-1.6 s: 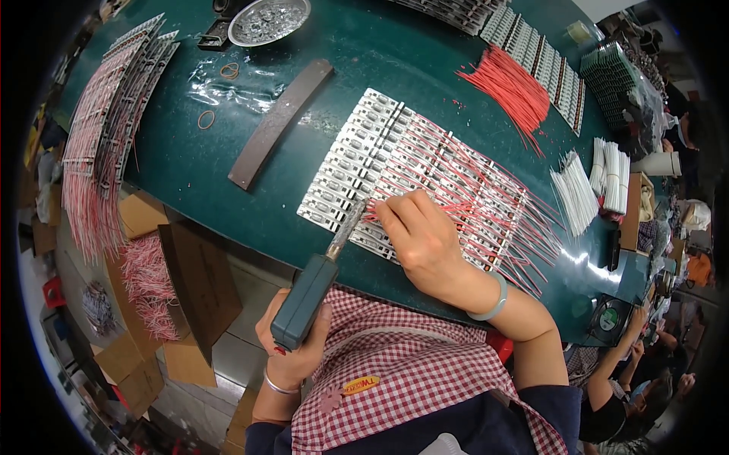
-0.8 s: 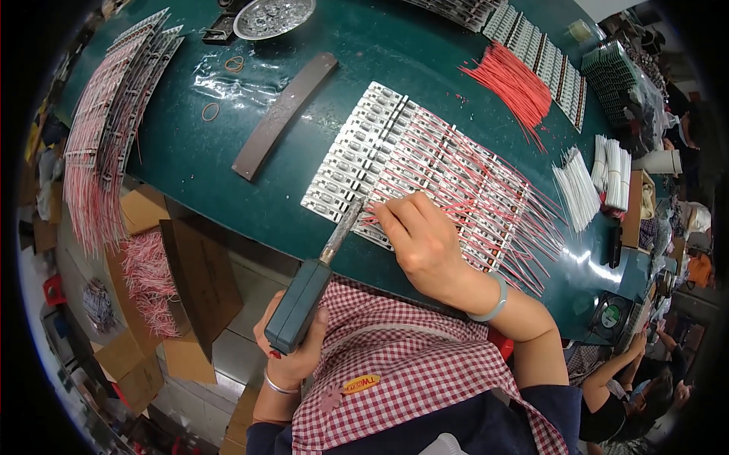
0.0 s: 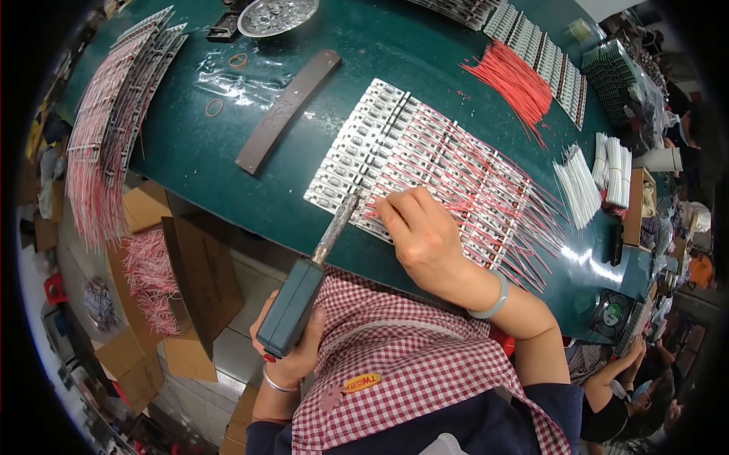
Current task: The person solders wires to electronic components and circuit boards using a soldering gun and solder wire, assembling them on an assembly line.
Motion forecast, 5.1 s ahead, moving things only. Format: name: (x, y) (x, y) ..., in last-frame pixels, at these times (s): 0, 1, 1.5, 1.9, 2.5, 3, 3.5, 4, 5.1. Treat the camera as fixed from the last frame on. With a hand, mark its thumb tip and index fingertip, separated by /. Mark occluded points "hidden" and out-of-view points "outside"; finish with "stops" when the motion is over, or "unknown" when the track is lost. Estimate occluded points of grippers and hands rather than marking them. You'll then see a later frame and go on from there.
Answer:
dark green soldering gun: (294, 303) (294, 308) (294, 310) (301, 309) (272, 307) (259, 288) (225, 294) (179, 378) (164, 266)
white circuit board panel with red and white wires: (419, 173) (419, 173) (419, 173) (419, 173) (419, 173) (419, 173) (400, 209) (157, 79) (113, 74)
white circuit board panel: (543, 59) (543, 59) (543, 59) (543, 59) (543, 59) (543, 59) (543, 59) (543, 59) (526, 58)
small bunch of red wires: (374, 216) (367, 224) (365, 232) (364, 233) (367, 232) hidden hidden hidden hidden
left hand: (317, 310)/(303, 295) (319, 316)/(307, 305) (314, 318)/(301, 306) (319, 322)/(307, 309) (296, 317)/(281, 297) (289, 299)/(267, 276) (252, 297)/(232, 281) (183, 364)/(174, 358) (216, 284)/(201, 278)
right hand: (393, 226)/(383, 201) (386, 231)/(380, 210) (385, 241)/(378, 216) (382, 241)/(376, 218) (396, 240)/(384, 214) (486, 107)/(492, 92) (454, 186)/(464, 157) (187, 30)/(187, 27) (561, 97)/(571, 101)

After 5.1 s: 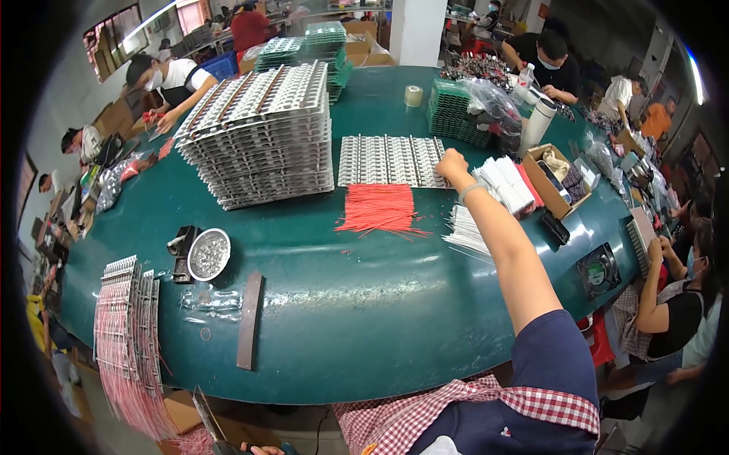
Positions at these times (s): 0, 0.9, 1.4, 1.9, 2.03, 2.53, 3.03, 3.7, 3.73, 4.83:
dark green soldering gun: (219, 441) (243, 448) (250, 445) (257, 417) (250, 395) (243, 399) (243, 397) (248, 408) (246, 411) (376, 362)
white circuit board panel: (392, 162) (398, 131) (387, 275) (338, 331) stops
bunch of red wires: hidden hidden hidden hidden hidden hidden (378, 215) (395, 199) (396, 197) (444, 282)
left hand: (262, 445)/(250, 444) (262, 435)/(253, 434) (267, 438)/(259, 431) (274, 411)/(266, 403) (269, 395)/(259, 385) (260, 395)/(250, 387) (258, 394)/(255, 384) (268, 401)/(248, 395) (267, 404)/(246, 397) (398, 367)/(382, 359)
right hand: (435, 166)/(445, 160) (446, 149)/(454, 129) (462, 294)/(459, 264) (402, 348)/(416, 307) (397, 354)/(414, 310) (383, 238)/(373, 213) (376, 223)/(365, 214) (380, 217)/(378, 215) (382, 218)/(380, 217) (434, 290)/(424, 282)

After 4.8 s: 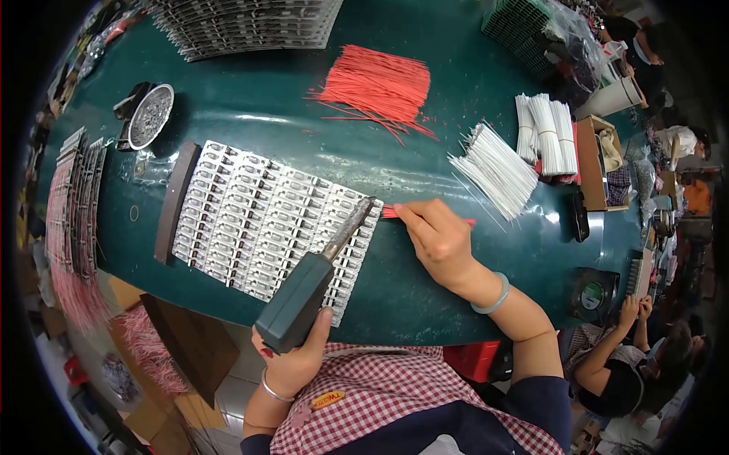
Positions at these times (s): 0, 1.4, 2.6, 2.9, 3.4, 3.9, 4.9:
dark green soldering gun: (300, 296) (302, 299) (305, 309) (300, 312) (310, 312) (301, 319) (312, 323)
bunch of red wires: (426, 217) (426, 221) (426, 229) (425, 228) (421, 235) (422, 236) (418, 244)
left hand: (324, 312)/(308, 295) (328, 311)/(315, 297) (329, 322)/(317, 308) (326, 328)/(309, 305) (329, 325)/(318, 313) (324, 334)/(310, 314) (328, 334)/(316, 323)
right hand: (409, 220)/(399, 207) (407, 233)/(397, 207) (402, 240)/(396, 216) (405, 239)/(397, 218) (402, 247)/(391, 223) (398, 249)/(392, 224) (397, 257)/(388, 233)

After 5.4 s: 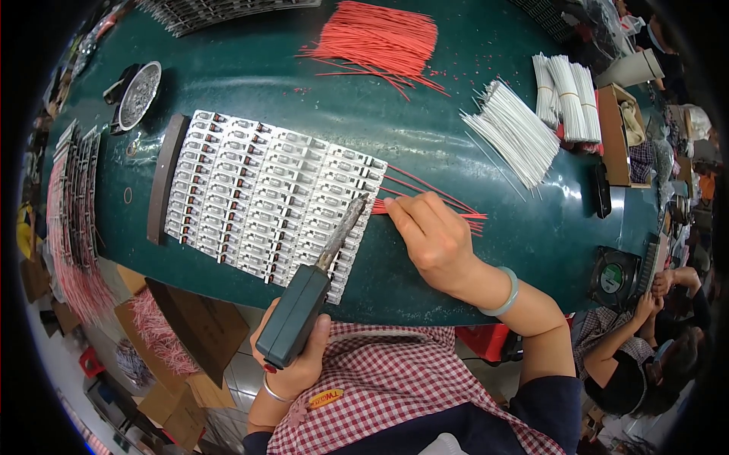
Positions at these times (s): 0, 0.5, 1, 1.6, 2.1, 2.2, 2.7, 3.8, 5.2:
dark green soldering gun: (297, 309) (302, 310) (309, 308) (297, 320) (307, 318) (308, 317) (303, 322) (271, 335) (293, 335)
bunch of red wires: (428, 212) (424, 219) (426, 219) (422, 227) (422, 227) (423, 228) (423, 228) (420, 235) (419, 243)
left hand: (323, 319)/(309, 304) (324, 323)/(310, 309) (328, 324)/(315, 311) (319, 328)/(308, 316) (326, 331)/(314, 317) (327, 330)/(314, 317) (324, 331)/(312, 318) (300, 341)/(281, 319) (316, 339)/(304, 326)
right hand: (405, 224)/(394, 199) (403, 233)/(390, 209) (401, 234)/(389, 210) (400, 240)/(388, 219) (399, 243)/(387, 219) (398, 243)/(386, 219) (398, 239)/(387, 219) (397, 244)/(386, 227) (395, 251)/(381, 233)

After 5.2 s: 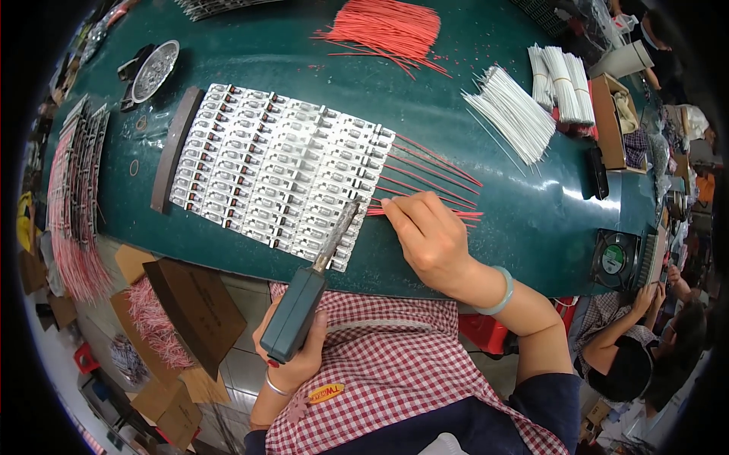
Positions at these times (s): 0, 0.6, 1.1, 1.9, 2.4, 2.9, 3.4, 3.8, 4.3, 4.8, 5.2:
dark green soldering gun: (296, 309) (308, 308) (296, 318) (306, 317) (300, 319) (295, 327) (303, 324) (302, 325) (294, 332) (302, 331) (301, 331)
bunch of red wires: (425, 212) (422, 217) (420, 218) (418, 225) (419, 226) (418, 230) (415, 232) (415, 233) (413, 238) stops
left hand: (320, 315)/(307, 300) (326, 317)/(315, 303) (317, 323)/(305, 309) (322, 325)/(312, 311) (320, 327)/(311, 316) (317, 332)/(305, 316) (320, 331)/(309, 319) (320, 333)/(310, 323) (314, 337)/(304, 324) (318, 338)/(307, 326) (318, 339)/(308, 329)
right hand: (401, 222)/(389, 200) (397, 230)/(385, 206) (398, 230)/(386, 205) (395, 240)/(383, 215) (394, 241)/(383, 214) (394, 241)/(385, 220) (390, 248)/(376, 225) (390, 248)/(377, 223) (390, 250)/(375, 233) (385, 253)/(374, 238) (385, 254)/(373, 237)

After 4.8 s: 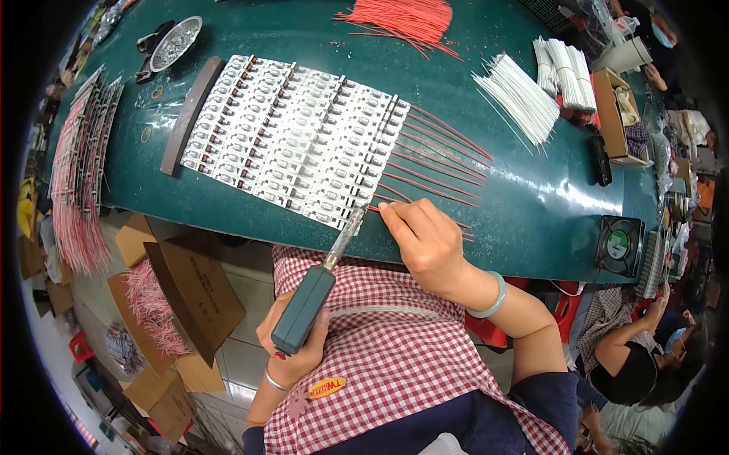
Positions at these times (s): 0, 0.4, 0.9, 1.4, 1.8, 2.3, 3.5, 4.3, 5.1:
dark green soldering gun: (306, 305) (305, 306) (307, 303) (293, 311) (294, 313) (306, 314) (62, 142) (214, 276) (297, 325)
bunch of red wires: (423, 213) (422, 212) (422, 213) (422, 214) (421, 215) (421, 216) (416, 199) stops
left hand: (323, 313)/(313, 299) (323, 315)/(313, 303) (323, 314)/(313, 301) (316, 317)/(303, 303) (315, 319)/(304, 307) (322, 318)/(312, 306) (74, 170)/(74, 169) (247, 299)/(242, 270) (315, 327)/(306, 315)

